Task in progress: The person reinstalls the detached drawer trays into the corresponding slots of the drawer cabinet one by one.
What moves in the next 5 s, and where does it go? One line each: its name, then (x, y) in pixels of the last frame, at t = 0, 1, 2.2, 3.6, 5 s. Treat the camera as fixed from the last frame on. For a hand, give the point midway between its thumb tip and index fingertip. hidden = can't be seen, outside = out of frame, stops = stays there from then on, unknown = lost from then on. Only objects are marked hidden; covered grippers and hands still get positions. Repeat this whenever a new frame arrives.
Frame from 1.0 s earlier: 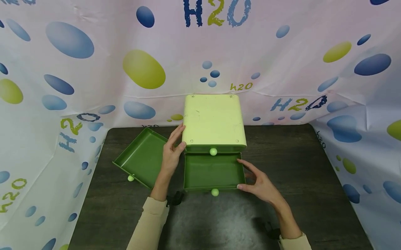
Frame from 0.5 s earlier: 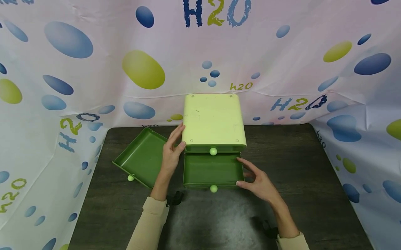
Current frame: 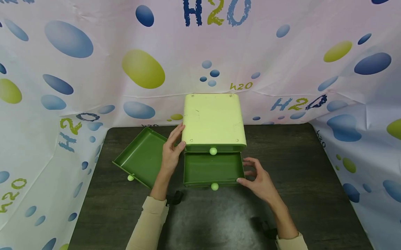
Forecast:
green drawer tray with round knob: (214, 169) (213, 166) (213, 161) stops
left hand: (184, 134) (184, 134) (184, 134) (186, 135) (177, 142)
right hand: (240, 171) (241, 175) (239, 165) (237, 156) (240, 155)

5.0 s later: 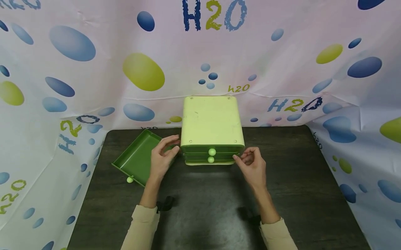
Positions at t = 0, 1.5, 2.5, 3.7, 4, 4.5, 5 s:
green drawer tray with round knob: (142, 158) (142, 158) (142, 158) (142, 158) (142, 158) (151, 156) (149, 157)
left hand: (177, 142) (144, 155) (134, 156) (127, 155) (126, 156) (126, 156) (123, 160)
right hand: (239, 155) (243, 144) (244, 145) (245, 146) (245, 146) (241, 142) (237, 139)

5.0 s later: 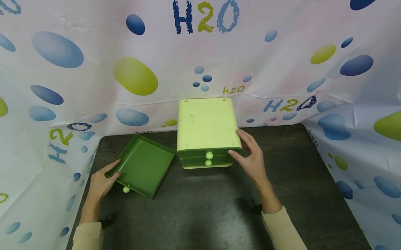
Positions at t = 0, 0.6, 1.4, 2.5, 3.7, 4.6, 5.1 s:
green drawer tray with round knob: (143, 166) (145, 168) (147, 173) (148, 179) (148, 186) (154, 194) (155, 195)
left hand: (117, 166) (121, 173) (123, 178) (123, 185) (121, 195) (127, 206) (129, 208)

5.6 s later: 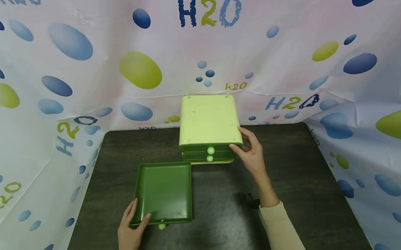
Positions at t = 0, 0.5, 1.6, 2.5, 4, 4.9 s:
green drawer tray with round knob: (164, 193) (171, 194) (187, 191) (200, 190) (212, 187) (212, 183)
left hand: (141, 206) (150, 205) (167, 204) (181, 204) (193, 199) (195, 194)

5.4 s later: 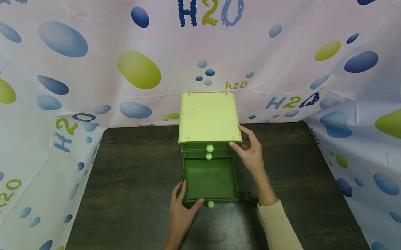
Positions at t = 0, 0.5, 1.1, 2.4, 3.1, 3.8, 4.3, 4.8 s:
green drawer tray with round knob: (210, 180) (210, 179) (210, 177) (210, 172) (209, 171) (209, 170) stops
left hand: (193, 188) (193, 188) (194, 182) (191, 174) (192, 173) (191, 170) (189, 168) (189, 174)

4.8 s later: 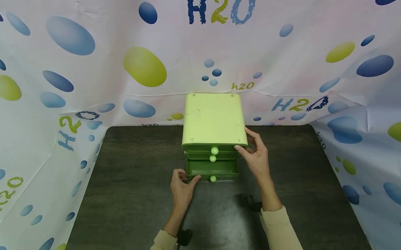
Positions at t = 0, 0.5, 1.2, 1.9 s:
left hand: (193, 176) (191, 175) (190, 166) (190, 159)

